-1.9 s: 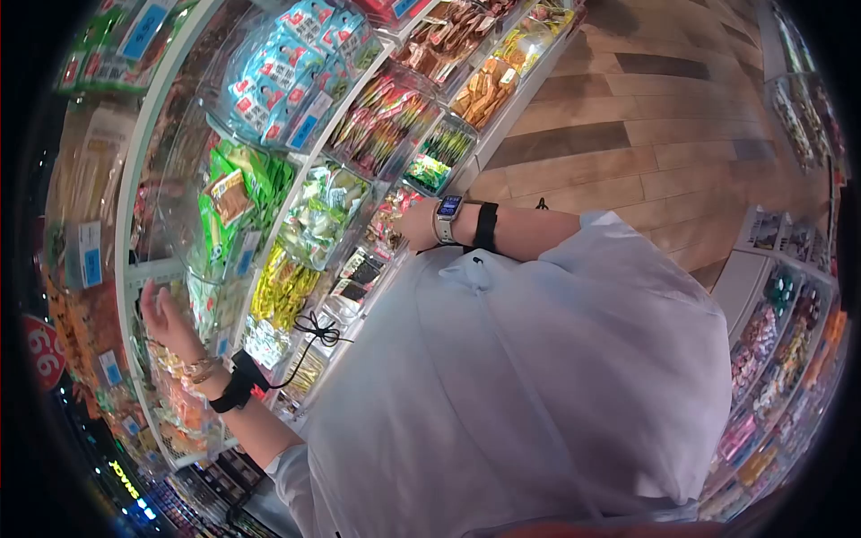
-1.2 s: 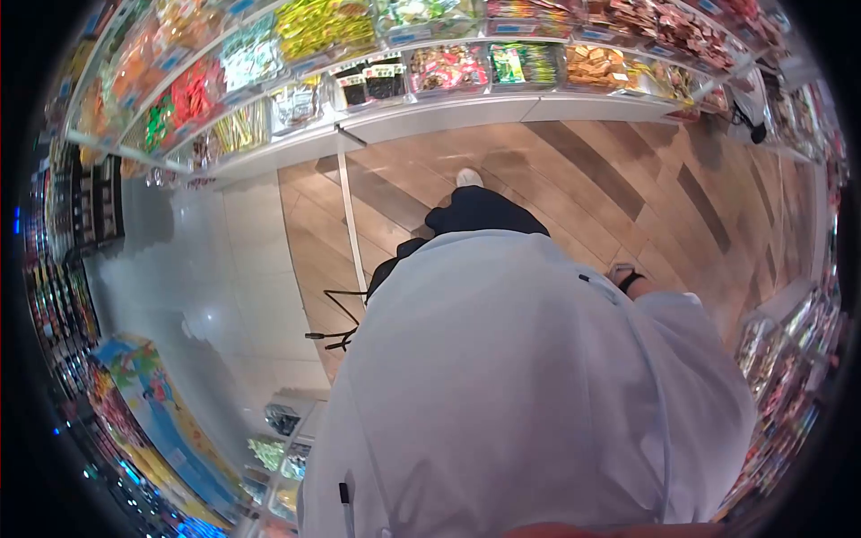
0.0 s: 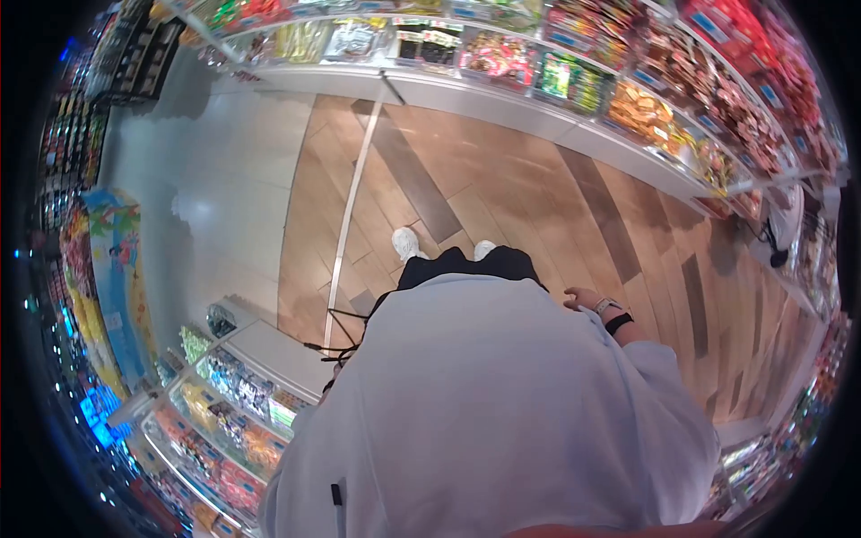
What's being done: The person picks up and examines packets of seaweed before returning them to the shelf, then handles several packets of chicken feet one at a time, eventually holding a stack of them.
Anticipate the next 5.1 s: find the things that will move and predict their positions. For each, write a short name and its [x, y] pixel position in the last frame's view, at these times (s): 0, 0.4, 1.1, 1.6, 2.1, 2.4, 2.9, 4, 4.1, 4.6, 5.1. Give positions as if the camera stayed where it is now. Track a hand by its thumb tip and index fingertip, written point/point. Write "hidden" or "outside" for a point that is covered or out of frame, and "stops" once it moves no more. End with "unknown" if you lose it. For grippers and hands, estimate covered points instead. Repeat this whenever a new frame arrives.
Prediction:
green and white seaweed packet: hidden hidden hidden hidden hidden hidden hidden outside outside outside [299, 14]
left hand: [336, 347]/[325, 337] [313, 348]/[304, 340] [247, 275]/[242, 270] [181, 204]/[183, 203] [178, 55]/[182, 45] [225, 20]/[235, 10] outside outside outside [332, 3]/outside [294, 9]/[303, 4]
right hand: [565, 307]/[566, 293] [545, 232]/[550, 227] [392, 155]/[401, 150] [284, 54]/[292, 51] [290, 32]/[300, 24] [282, 21]/[294, 15] [336, 118]/[349, 117] [319, 51]/[325, 49] [314, 52]/[320, 50] [308, 76]/[315, 76] [303, 21]/[320, 10]

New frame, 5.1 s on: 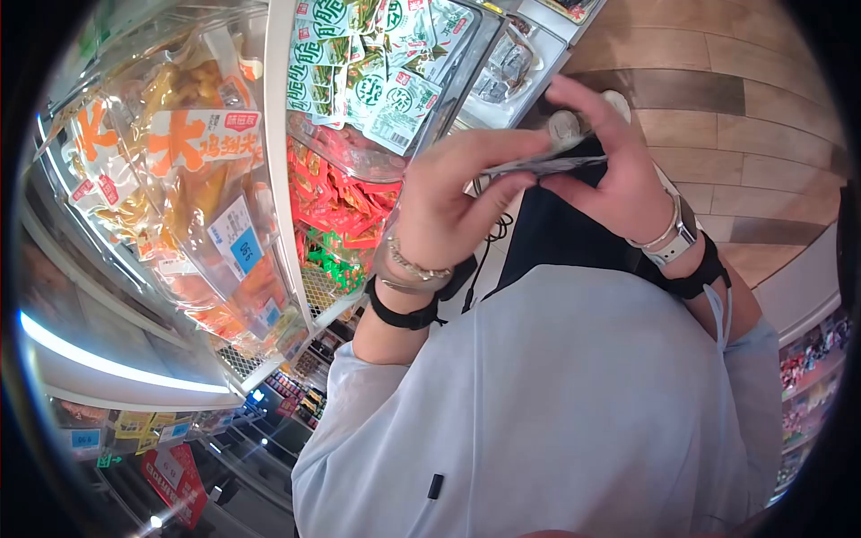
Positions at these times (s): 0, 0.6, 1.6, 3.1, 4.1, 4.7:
green and white seaweed packet: [552, 163] [617, 98] [597, 168] [579, 125] [558, 123] [549, 133]
green and white seaweed packet: [527, 169] [534, 109] [571, 172] [548, 120] [515, 127] [508, 142]
green and white seaweed packets: hidden hidden hidden [377, 124] [459, 141] [470, 145]
left hand: [520, 176]/[526, 138] [516, 104]/[530, 90] [564, 137]/[598, 155] [380, 105]/[372, 97] [477, 111]/[479, 97] [412, 91]/[459, 125]
right hand: [561, 155]/[570, 90] [607, 105]/[596, 89] [627, 180]/[629, 167] [582, 136]/[568, 116] [563, 129]/[546, 125] [553, 129]/[538, 105]

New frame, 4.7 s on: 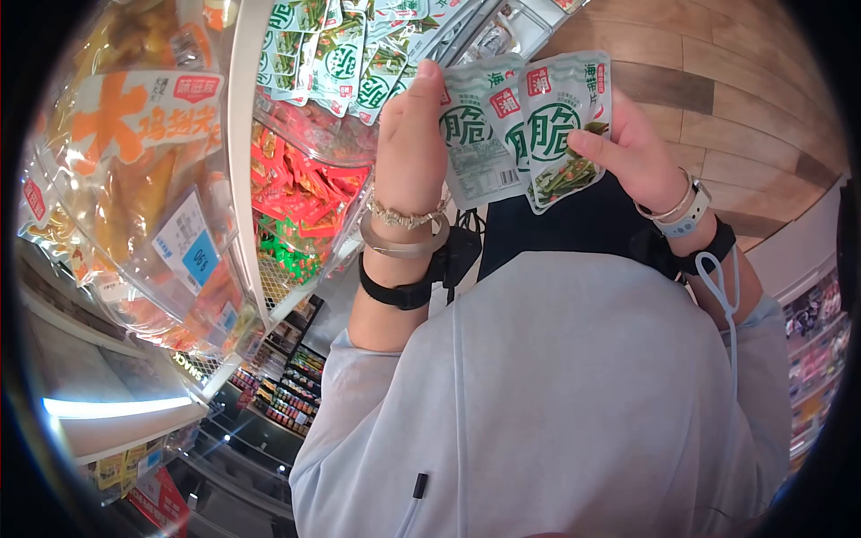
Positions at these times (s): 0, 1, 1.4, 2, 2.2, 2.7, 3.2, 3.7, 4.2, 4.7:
green and white seaweed packet: [566, 128] [601, 116] [606, 145] [560, 142] [551, 163] [589, 109] [543, 124] [573, 123] [478, 98] [436, 29]
green and white seaweed packet: [519, 132] [528, 125] [516, 87] [535, 74] [547, 88] [528, 118] [537, 121] [573, 123] [478, 98] [436, 29]
green and white seaweed packets: [476, 132] [493, 113] [496, 88] [508, 82] [540, 79] [501, 91] [531, 117] [573, 123] [478, 98] [436, 29]
left hand: [414, 63]/[463, 107] [522, 90]/[528, 89] [497, 78]/[501, 60] [526, 97]/[562, 68] [514, 97]/[576, 77] [519, 98]/[550, 74] [569, 125]/[520, 74] [599, 144]/[549, 71] [491, 127]/[480, 100] [446, 50]/[435, 35]
right hand: [574, 125]/[555, 95] [607, 125]/[594, 93] [610, 163]/[601, 125] [573, 166]/[555, 130] [568, 174]/[535, 136] [608, 112]/[587, 88] [553, 172]/[548, 92] [580, 156]/[583, 113] [545, 188]/[558, 128] [555, 186]/[552, 170]

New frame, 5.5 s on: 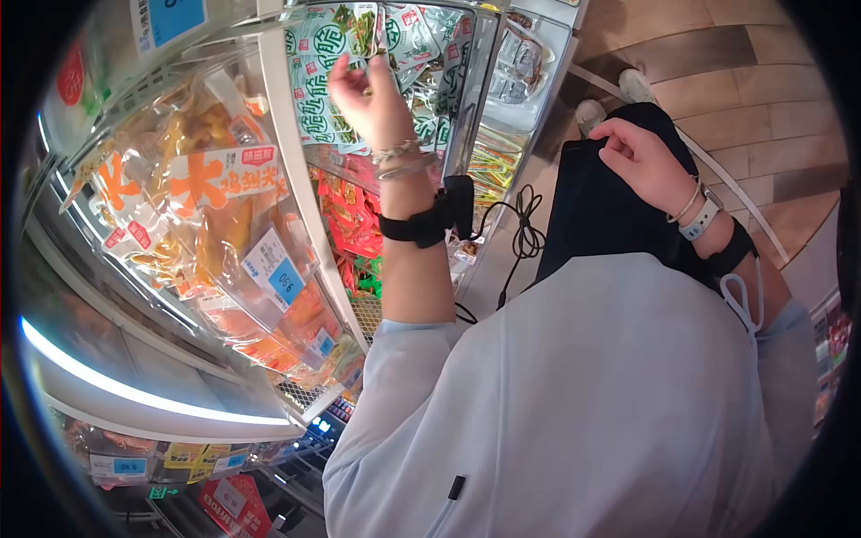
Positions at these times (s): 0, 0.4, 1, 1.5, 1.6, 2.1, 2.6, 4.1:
left hand: [375, 61]/[348, 58] [350, 17]/[289, 43] [314, 35]/[275, 48] [357, 52]/[300, 64] [379, 60]/[315, 60] [500, 178]/[471, 125] [420, 435]/[369, 417] [302, 405]/[281, 396]
right hand: [603, 152]/[597, 142] [615, 138]/[610, 128] [614, 124]/[609, 115] [612, 135]/[607, 125] [618, 140]/[611, 128] [741, 153]/[732, 137] [801, 112]/[789, 88] [139, 296]/[137, 290]

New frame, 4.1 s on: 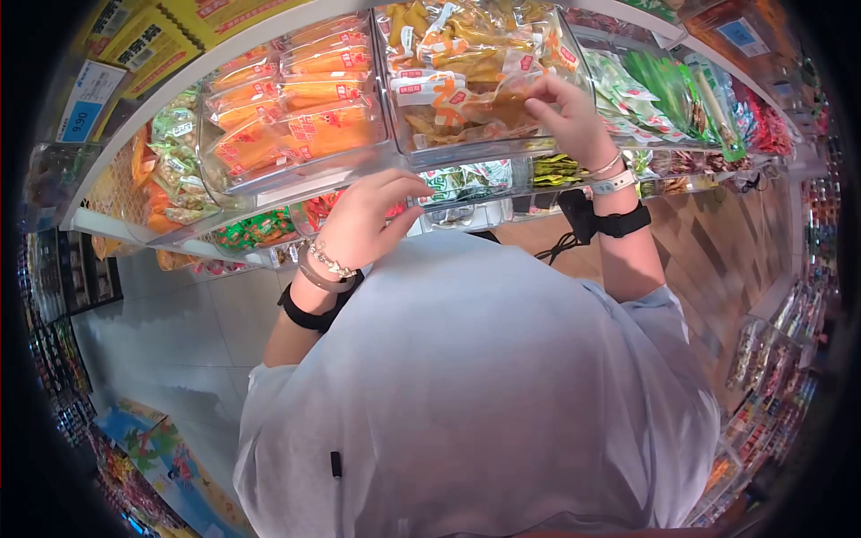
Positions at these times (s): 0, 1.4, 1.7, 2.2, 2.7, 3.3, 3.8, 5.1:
clear and orange chicken feet packet: [504, 97] [550, 90] [561, 104] [561, 104] [561, 104] [561, 104] [536, 100] [436, 47]
clear and orange chicken feet packet: hidden hidden [484, 120] [463, 116] [469, 92] [535, 47] [586, 63] [486, 68]
left hand: [415, 214]/[428, 195] [445, 125]/[445, 128] [450, 128]/[450, 127] [445, 136]/[461, 112] [443, 151]/[449, 126] [489, 128]/[479, 104] [495, 99]/[479, 104] [368, 43]/[368, 55]
right hand: [528, 103]/[530, 102] [554, 91]/[552, 87] [516, 126]/[513, 124] [460, 135]/[459, 135] [481, 89]/[485, 73] [573, 18]/[557, 17] [628, 29]/[619, 20] [521, 105]/[512, 64]

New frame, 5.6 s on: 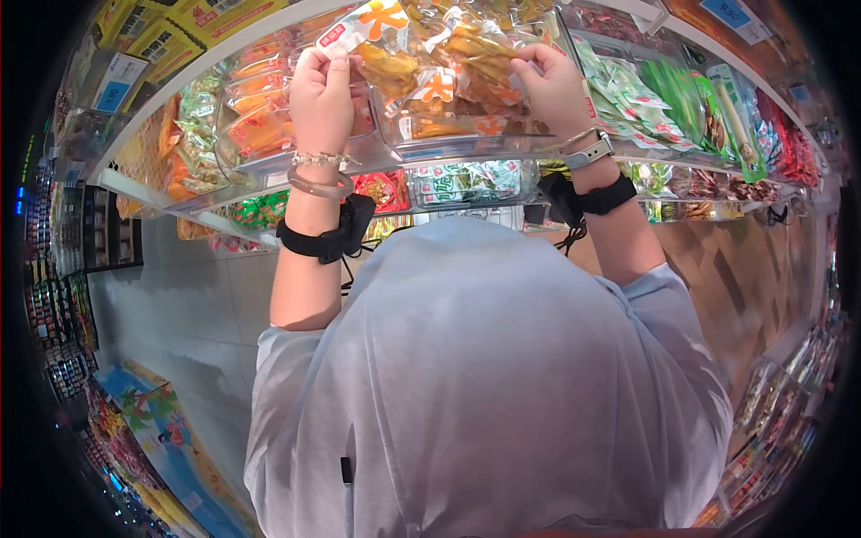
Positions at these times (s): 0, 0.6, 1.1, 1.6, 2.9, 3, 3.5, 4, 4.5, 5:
clear and orange chicken feet packet: [377, 51] [436, 45] [473, 148] [482, 160] [447, 201] [451, 181] [458, 163] [458, 151] [463, 151] [466, 166]
clear and orange chicken feet packet: [478, 67] [480, 85] [492, 150] [493, 158] [462, 199] [467, 178] [472, 161] [472, 150] [474, 149] [478, 162]
clear and orange chicken feet packet: [428, 94] [428, 94] [428, 94] [428, 94] [428, 94] [428, 94] [413, 87] stops
left hand: [340, 52]/[346, 60] [387, 52]/[397, 45] [452, 113]/[455, 132] [490, 148]/[486, 127] [446, 219]/[443, 196] [442, 201]/[440, 176] [443, 186]/[447, 161] [440, 177]/[435, 159] [444, 181]/[442, 158] [442, 190]/[442, 169]
right hand: [512, 66]/[513, 68] [512, 57]/[505, 54] [481, 128]/[510, 115] [470, 134]/[493, 122] [456, 122]/[460, 120] [457, 120]/[460, 119] [436, 78]/[433, 57] [412, 102]/[415, 74] [428, 112]/[413, 79] [425, 101]/[420, 85]

